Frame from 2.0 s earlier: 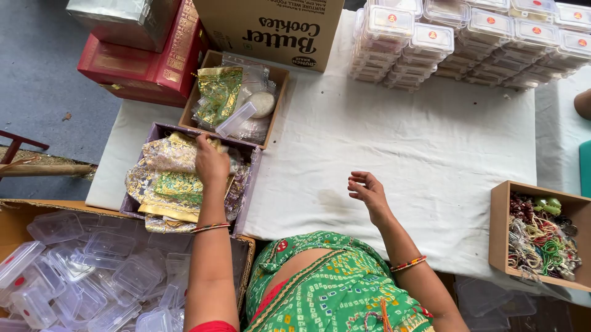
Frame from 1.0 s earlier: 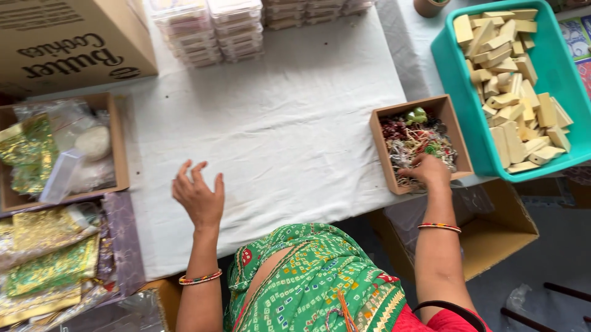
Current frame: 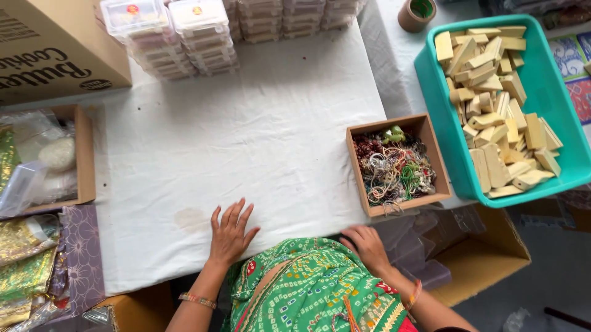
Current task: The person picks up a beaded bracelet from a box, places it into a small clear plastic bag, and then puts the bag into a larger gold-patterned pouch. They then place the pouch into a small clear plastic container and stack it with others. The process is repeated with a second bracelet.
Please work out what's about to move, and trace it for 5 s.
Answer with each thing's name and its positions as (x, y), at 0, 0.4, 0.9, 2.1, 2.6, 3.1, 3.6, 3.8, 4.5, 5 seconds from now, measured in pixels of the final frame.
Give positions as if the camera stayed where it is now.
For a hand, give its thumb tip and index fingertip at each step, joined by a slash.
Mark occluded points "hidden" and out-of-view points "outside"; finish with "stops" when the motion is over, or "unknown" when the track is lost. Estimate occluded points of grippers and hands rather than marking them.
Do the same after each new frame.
dark beaded bracelet: hidden hidden hidden hidden (391, 147) (306, 159) (217, 152) (217, 152) (217, 152) (217, 167)
left hand: (258, 228)/(250, 204) (258, 194)/(245, 172) (175, 123)/(163, 110) (138, 253)/(132, 247) (200, 196)/(188, 187) (310, 191)/(307, 173) (199, 165)/(173, 155) (216, 170)/(218, 152) (212, 131)/(224, 122) (194, 163)/(195, 147)
right hand: (343, 242)/(345, 230) (267, 107)/(255, 114) (320, 45)/(332, 46) (400, 155)/(392, 149) (403, 156)/(399, 147) (304, 176)/(296, 170) (217, 147)/(219, 130) (213, 62)/(215, 72) (290, 72)/(272, 68) (199, 161)/(198, 153)

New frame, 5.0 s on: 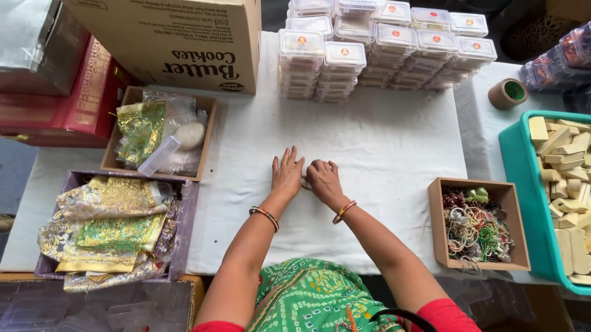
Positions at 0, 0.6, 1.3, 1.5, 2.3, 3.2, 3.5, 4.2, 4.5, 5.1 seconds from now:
dark beaded bracelet: (306, 183) (303, 176) (302, 184) (294, 183) (298, 167) (311, 167) (308, 170) (306, 177) (305, 180) (302, 189)
left hand: (297, 174)/(301, 160) (296, 157)/(304, 156) (297, 166)/(304, 166) (291, 166)/(296, 167) (295, 178)/(297, 163) (313, 168)/(312, 172) (312, 170)/(313, 173) (307, 174)/(309, 179) (312, 177)/(308, 176) (305, 186)/(304, 181)
right hand: (307, 175)/(309, 167) (307, 175)/(309, 178) (309, 173)/(310, 178) (301, 183)/(303, 187) (304, 182)/(304, 175) (320, 166)/(318, 162) (317, 168)/(313, 163) (313, 178)/(311, 170) (314, 179)/(315, 176) (309, 184)/(311, 180)

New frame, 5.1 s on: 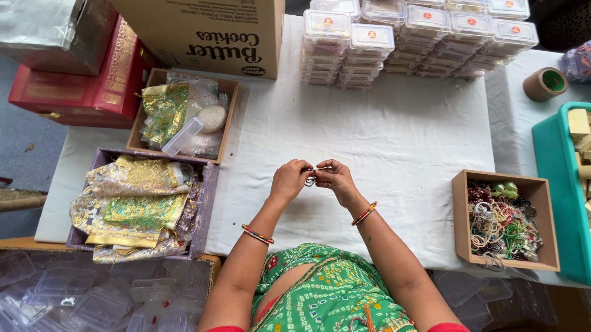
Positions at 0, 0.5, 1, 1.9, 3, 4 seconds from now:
dark beaded bracelet: (310, 177) (318, 170) (328, 175) stops
small clear plastic container: (183, 136) (183, 136) (237, 135) hidden hidden hidden
left hand: (313, 171)/(312, 167) (247, 147)/(226, 126) (226, 138)/(211, 125) (174, 177)/(162, 171) (162, 154)/(167, 153) (195, 139)/(194, 134)
right hand: (317, 170)/(319, 166) (320, 164)/(320, 161) (333, 170)/(331, 167) stops

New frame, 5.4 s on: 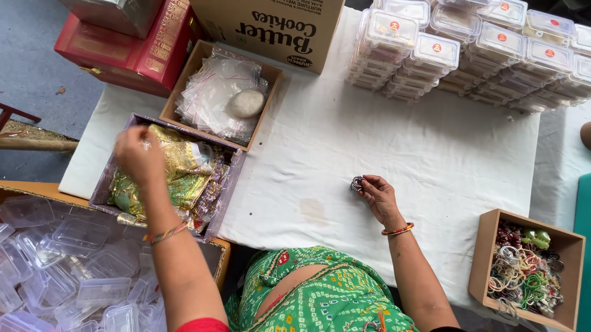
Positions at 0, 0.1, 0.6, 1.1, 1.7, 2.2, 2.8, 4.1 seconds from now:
small clear zip bag: hidden hidden hidden (206, 89) (337, 149) (339, 151) (342, 158) (338, 158)
left hand: (150, 134)/(145, 132) (181, 118)/(173, 110) (202, 101)/(191, 93) (205, 88)/(200, 85) (329, 168)/(334, 152) (340, 170)/(336, 169) (339, 173)/(339, 172) (345, 183)/(361, 170)
right hand: (365, 183)/(364, 178) (365, 183)/(364, 178) (366, 183)/(365, 177) (365, 183)/(365, 177) (366, 181)/(366, 176) (349, 185)/(349, 172) (352, 186)/(349, 177) (352, 179)/(355, 178)

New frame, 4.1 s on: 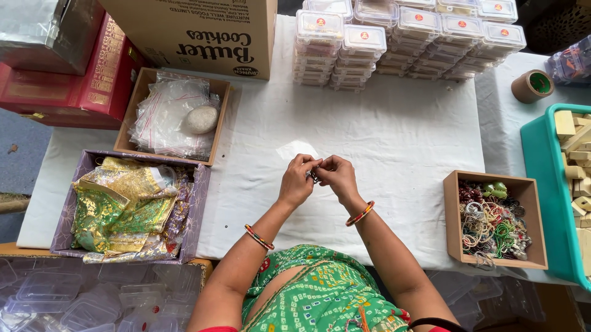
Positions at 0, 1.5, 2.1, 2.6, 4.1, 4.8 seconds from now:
small clear zip bag: (298, 154) (312, 164) (314, 166) (306, 162) (320, 172) (319, 168)
left hand: (310, 176)/(321, 161) (312, 162)/(309, 148) (307, 171)/(305, 168) (307, 172)/(301, 156) (303, 184)/(309, 177) (313, 171)/(318, 164)
right hand: (317, 171)/(319, 170) (319, 170)/(324, 168) (322, 168)/(325, 163) (319, 168)/(320, 165) (333, 168)/(339, 150) (327, 178)/(320, 168)

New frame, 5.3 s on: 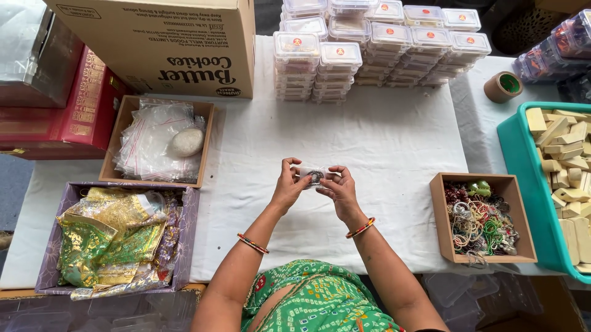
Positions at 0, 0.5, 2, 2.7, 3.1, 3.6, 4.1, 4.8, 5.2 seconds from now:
dark beaded bracelet: (315, 177) (309, 187) (316, 182) (316, 181) (317, 180) (317, 181) (313, 181) (356, 183) (359, 190)
small clear zip bag: (314, 177) (309, 187) (315, 181) (316, 180) (316, 179) (316, 180) (312, 180) (356, 181) (359, 188)
small gold patterned pouch: hidden hidden hidden hidden hidden (114, 201) (124, 204) (292, 149) (292, 149)
left hand: (311, 177)/(300, 163) (300, 181)/(296, 176) (154, 210)/(135, 198) (134, 193)/(124, 196) (164, 228)/(134, 236) (120, 213)/(104, 203) (130, 205)/(132, 194) (304, 192)/(305, 179) (312, 179)/(304, 164)
right hand: (324, 178)/(328, 169) (321, 183)/(326, 174) (325, 181)/(329, 180) (326, 181)/(330, 180) (328, 180)/(331, 179) (327, 180)/(330, 179) (324, 181)/(328, 180) (363, 184)/(368, 183) (368, 189)/(372, 189)

